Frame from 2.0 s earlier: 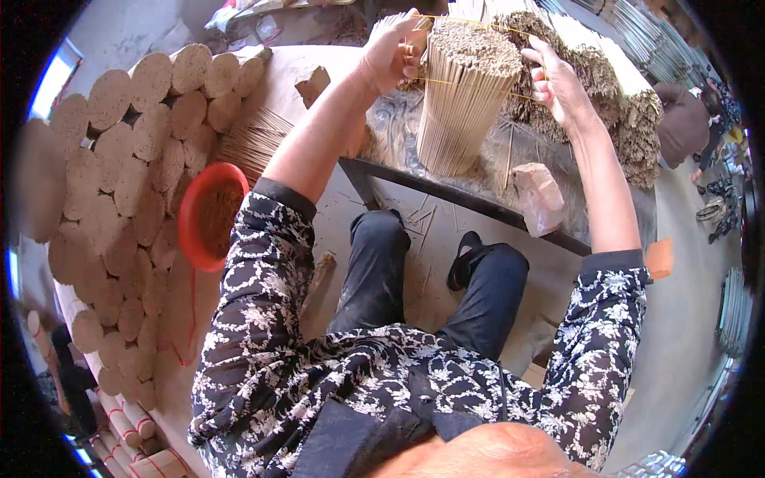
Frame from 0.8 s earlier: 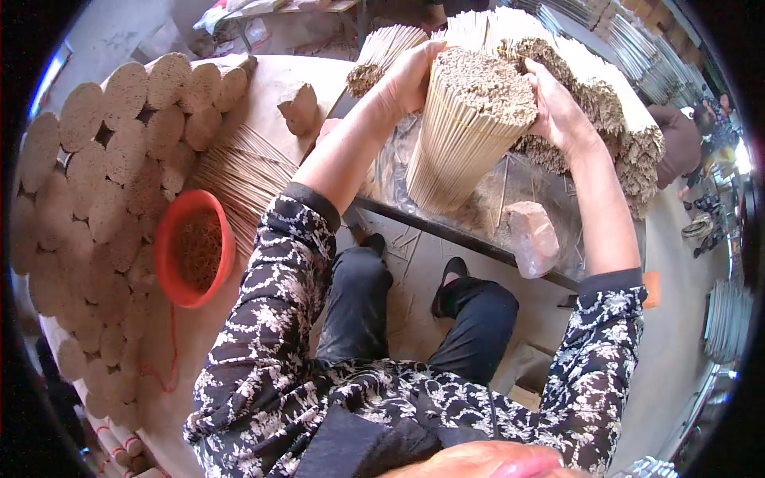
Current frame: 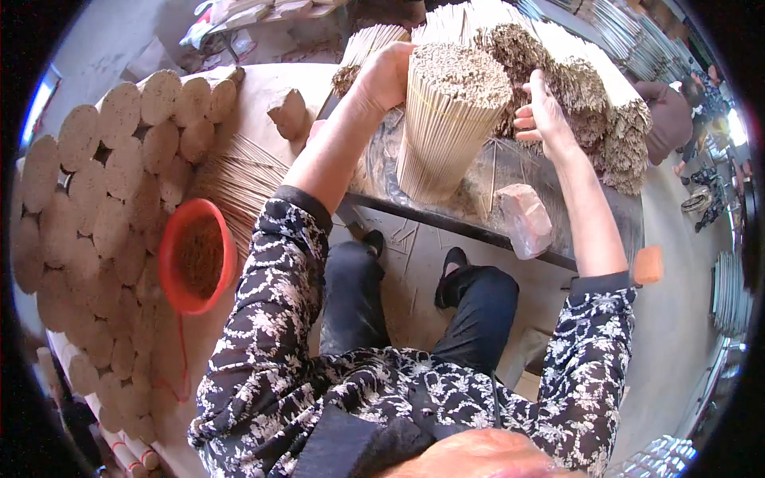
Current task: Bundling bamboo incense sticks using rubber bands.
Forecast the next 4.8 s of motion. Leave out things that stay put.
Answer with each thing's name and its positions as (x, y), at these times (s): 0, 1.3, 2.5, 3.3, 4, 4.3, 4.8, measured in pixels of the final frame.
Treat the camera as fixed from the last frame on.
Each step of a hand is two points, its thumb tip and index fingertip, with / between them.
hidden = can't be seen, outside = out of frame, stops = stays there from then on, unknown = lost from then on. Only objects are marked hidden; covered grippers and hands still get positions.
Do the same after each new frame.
bundle of bamboo incense sticks: (449, 119) (463, 126) (473, 133) (464, 146) (463, 136) (464, 133) (463, 144)
yellow rubber band: (452, 109) (464, 107) (471, 123) hidden hidden hidden hidden
left hand: (416, 43)/(443, 48) (401, 139)/(420, 135) (390, 148)/(413, 136) (448, 243)/(592, 276) (482, 236)/(580, 261) (493, 233)/(582, 255) (498, 221)/(571, 237)
right hand: (539, 73)/(525, 90) (495, 152)/(480, 139) (520, 156)/(491, 147) (507, 148)/(493, 147) (522, 140)/(502, 147) (516, 139)/(499, 150) (512, 140)/(500, 140)

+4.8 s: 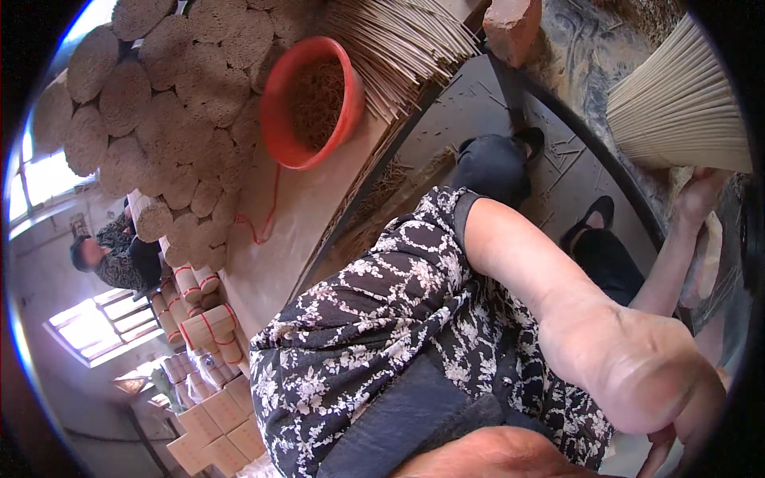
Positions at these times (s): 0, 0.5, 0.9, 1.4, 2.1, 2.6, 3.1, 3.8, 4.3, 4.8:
bundle of bamboo incense sticks: (681, 108) (676, 108) (674, 108) (684, 100) (710, 81) (703, 83) (700, 97) (691, 104) (676, 145) (661, 133)
right hand: (727, 162)/(715, 142) (718, 156)/(711, 143) (720, 163)/(714, 146) (725, 160)/(714, 147) (720, 154)/(706, 134) (719, 151)/(703, 128) (733, 145)/(715, 104) (707, 137)/(709, 120) (728, 174)/(702, 134) (681, 175)/(659, 159)

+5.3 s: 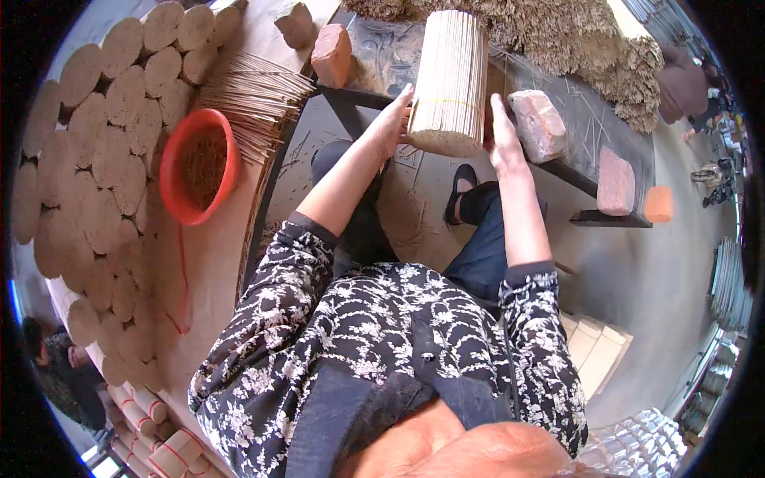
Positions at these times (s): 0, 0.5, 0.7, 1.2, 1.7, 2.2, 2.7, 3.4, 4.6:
bundle of bamboo incense sticks: (451, 81) (446, 79) (444, 79) (444, 81) (445, 78) (444, 105) stops
left hand: (409, 87)/(428, 108) (405, 102)/(427, 121) (403, 96)/(431, 108) (399, 98)/(428, 111) (379, 54)/(395, 66) (412, 68)/(430, 68) (404, 71)/(414, 67) (401, 63)/(417, 67) (404, 69)/(417, 66)
right hand: (497, 96)/(474, 100) (490, 116)/(466, 120) (479, 106)/(457, 105) (485, 115)/(458, 116) (510, 98)/(492, 98) (499, 98)/(475, 85) (500, 95)/(473, 81) (507, 93)/(477, 83) (490, 92)/(475, 87)

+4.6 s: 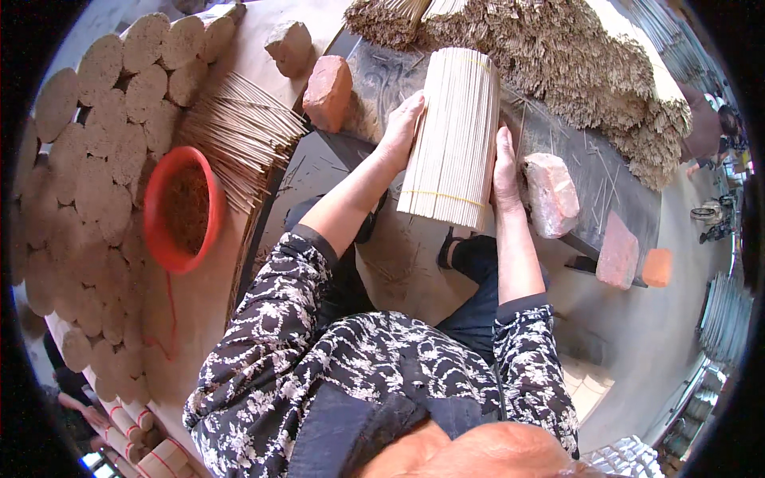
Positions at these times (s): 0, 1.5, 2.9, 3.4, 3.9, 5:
left hand: (421, 96)/(434, 92) (424, 91)/(439, 93) (421, 92)/(437, 97) (426, 95)/(437, 102) (430, 92)/(444, 97) (436, 94)/(449, 100)
right hand: (507, 128)/(492, 118) (500, 129)/(481, 120) (517, 129)/(490, 114) (509, 128)/(484, 119) (513, 129)/(484, 121) (514, 137)/(479, 127)

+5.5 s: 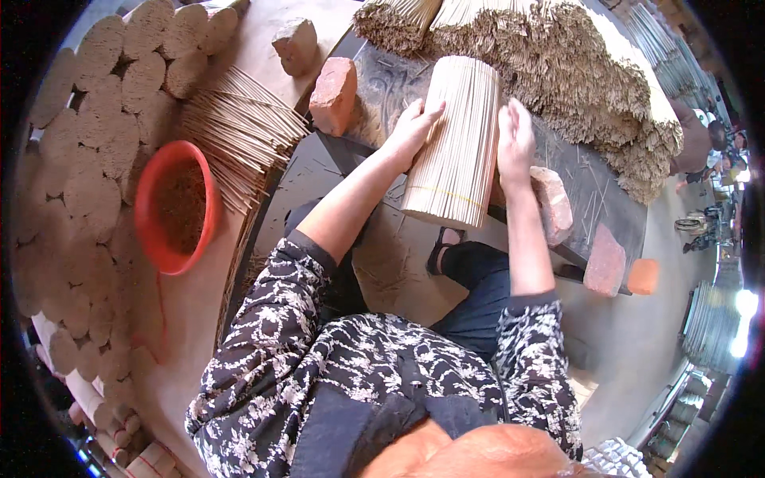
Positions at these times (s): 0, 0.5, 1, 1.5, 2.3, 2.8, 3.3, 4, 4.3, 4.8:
left hand: (441, 103)/(438, 107) (461, 119)/(447, 107) unknown
right hand: (505, 114)/(511, 103) (478, 64)/(481, 63) (481, 62)/(479, 62) (481, 61)/(479, 62) (483, 63)/(479, 60) (480, 64)/(476, 60) (530, 118)/(516, 110) (521, 133)/(495, 121) (528, 136)/(502, 121) (527, 138)/(501, 123)

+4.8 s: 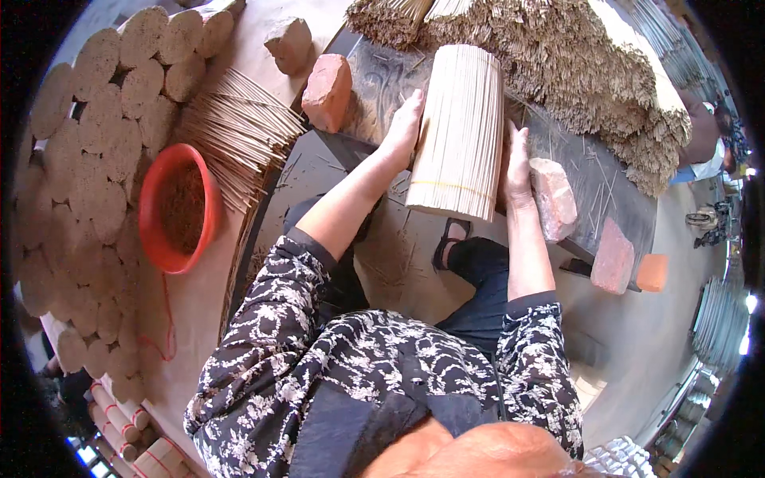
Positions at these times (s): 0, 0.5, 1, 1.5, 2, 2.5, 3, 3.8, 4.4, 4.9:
bundle of bamboo incense sticks: (459, 131) (457, 130) (452, 130) (452, 130) (452, 131) (455, 129) (460, 129) (456, 129) (454, 126) (468, 105)
left hand: (416, 88)/(437, 95) (420, 92)/(440, 98) (418, 92)/(432, 95) (420, 98)/(435, 103) (428, 96)/(440, 99) (423, 95)/(443, 108) (434, 95)/(448, 102) (428, 93)/(448, 109) (422, 88)/(443, 106) (426, 74)/(441, 71)
right hand: (528, 128)/(501, 113) (522, 127)/(501, 113) (516, 130)/(486, 120) (510, 130)/(475, 127) (513, 131)/(479, 124) (514, 134)/(478, 123) (515, 131)/(474, 124) (515, 122)/(483, 123) (509, 120)/(478, 121) (522, 109)/(493, 96)

